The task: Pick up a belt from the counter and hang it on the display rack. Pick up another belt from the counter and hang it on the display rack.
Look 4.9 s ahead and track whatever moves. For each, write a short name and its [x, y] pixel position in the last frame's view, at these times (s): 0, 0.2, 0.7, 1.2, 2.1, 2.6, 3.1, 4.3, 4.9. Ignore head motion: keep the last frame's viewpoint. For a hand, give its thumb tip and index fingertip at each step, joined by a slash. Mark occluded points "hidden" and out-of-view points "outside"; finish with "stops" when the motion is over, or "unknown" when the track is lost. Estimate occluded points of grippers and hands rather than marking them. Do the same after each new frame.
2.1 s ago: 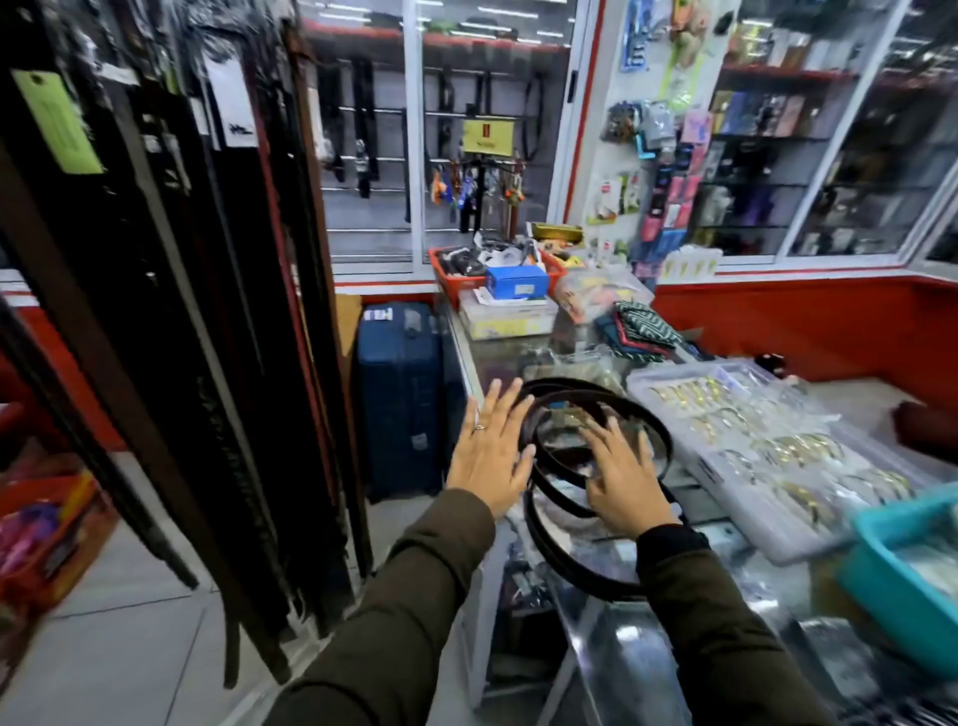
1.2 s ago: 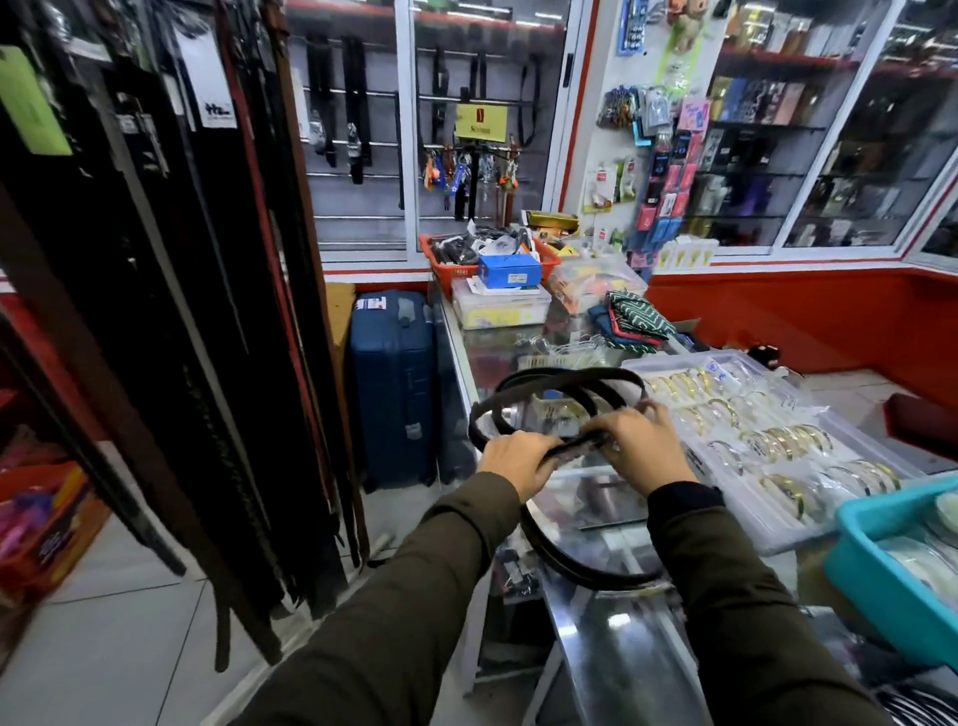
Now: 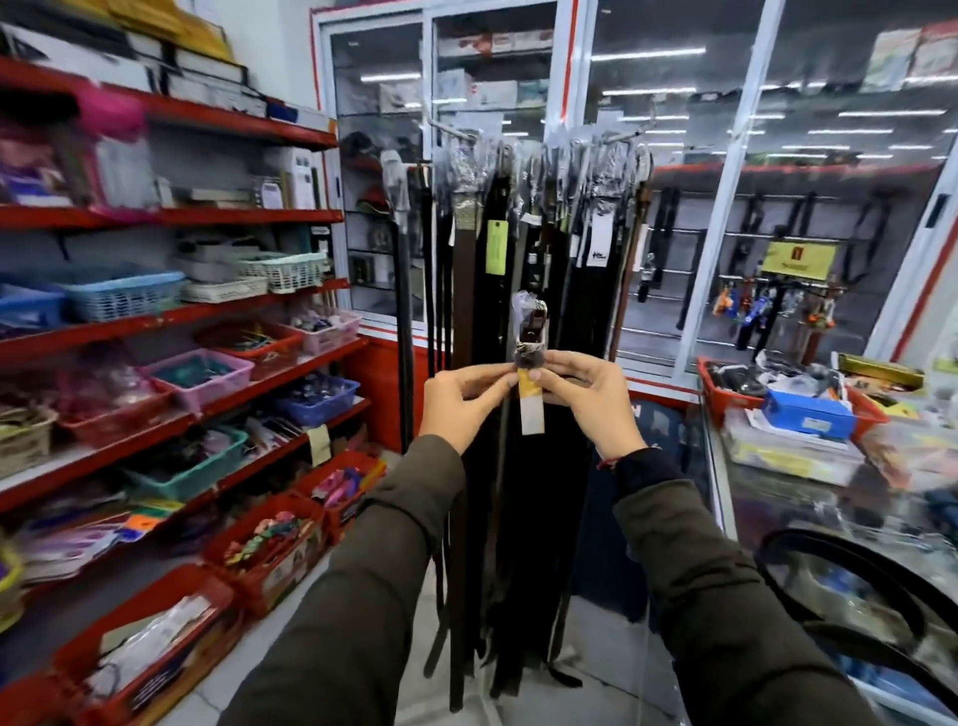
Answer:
black belt with yellow tag: [524, 501] [495, 462] [444, 363] [439, 363] [455, 390] stops
black belt with yellow tag: [883, 659] [883, 659] [883, 659] [883, 659] [883, 659] [883, 659] outside [649, 654] [534, 570]
left hand: [516, 381]/[512, 371] [478, 322]/[478, 310] [422, 158]/[423, 165] [423, 166]/[425, 178] [546, 364]/[548, 327] [734, 566]/[743, 532] outside [651, 531]/[653, 508] [534, 408]/[535, 391]
right hand: [535, 376]/[537, 357] [500, 313]/[507, 296] [443, 160]/[451, 153] [441, 166]/[445, 168] [584, 369]/[598, 336] [802, 621]/[838, 594] outside [666, 510]/[681, 491] [553, 401]/[555, 388]

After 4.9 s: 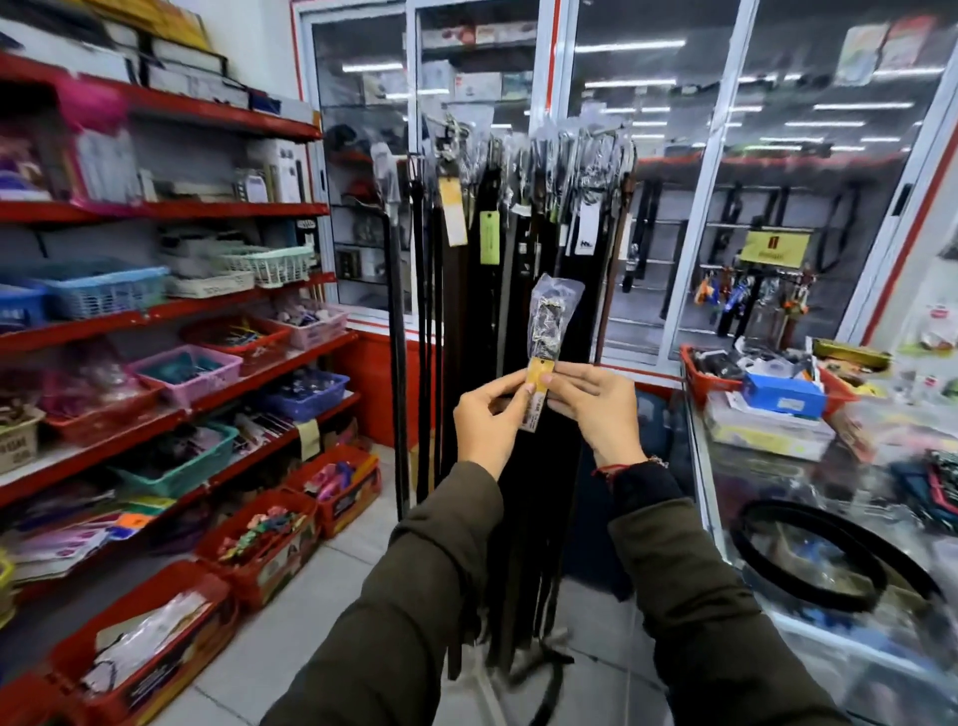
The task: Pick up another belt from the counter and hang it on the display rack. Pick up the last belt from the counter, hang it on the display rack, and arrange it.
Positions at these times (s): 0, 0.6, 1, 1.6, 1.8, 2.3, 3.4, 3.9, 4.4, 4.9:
black belt with yellow tag: [536, 531] [443, 364] [409, 333] [415, 334] [418, 344] [458, 286] stops
black belt with yellow tag: [823, 554] [823, 554] [823, 554] [823, 554] [823, 554] [823, 554] [811, 542] [797, 538] [677, 521] [609, 477]
left hand: [530, 388]/[531, 373] [434, 189]/[434, 191] [422, 163]/[423, 170] [435, 188]/[438, 193] [429, 222]/[417, 195] [602, 380]/[601, 343] [846, 594]/[832, 583] [783, 571]/[778, 565] [673, 457]/[666, 453] [630, 348]/[619, 344]
right hand: [547, 381]/[549, 369] [450, 187]/[451, 180] [433, 165]/[438, 163] [450, 182]/[449, 184] [476, 216]/[469, 203] [634, 380]/[657, 350] [884, 625]/[888, 589] [829, 591]/[824, 581] [696, 474]/[698, 463] [638, 377]/[646, 356]

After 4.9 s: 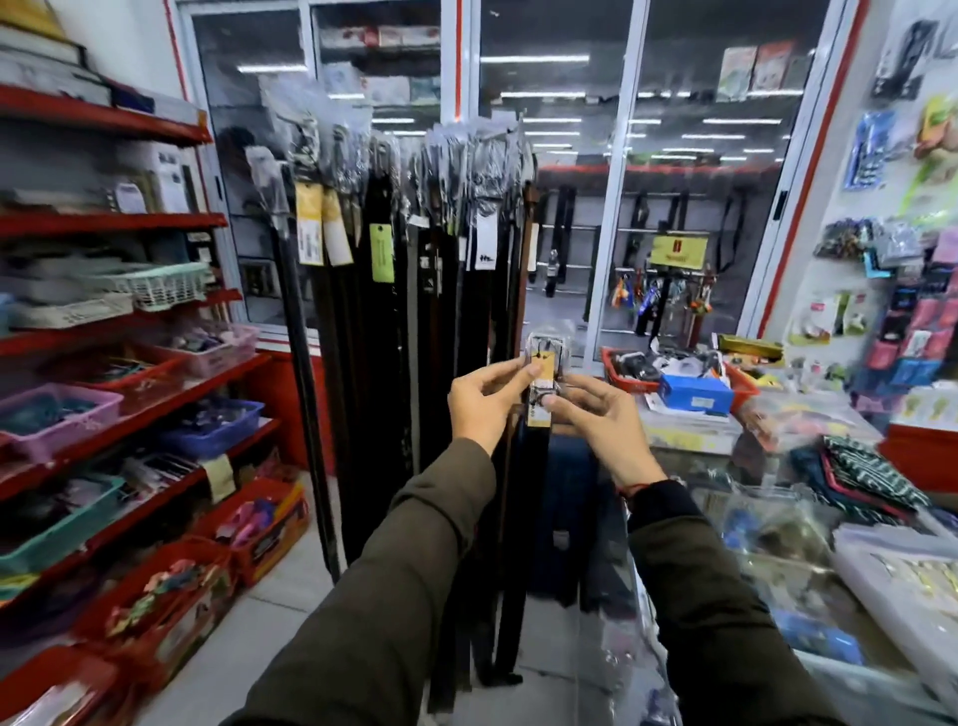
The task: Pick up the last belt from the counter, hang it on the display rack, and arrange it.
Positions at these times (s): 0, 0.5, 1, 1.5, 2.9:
black belt with yellow tag: [524, 516] [506, 382] [515, 356] [481, 319] [481, 319]
left hand: [536, 371]/[526, 366] [501, 208]/[500, 210] [510, 162]/[510, 181] [498, 198]/[490, 124] [304, 200]/[282, 139]
right hand: [547, 403]/[555, 378] [525, 220]/[534, 200] [534, 181]/[535, 180] [526, 198]/[547, 138] [318, 196]/[319, 136]

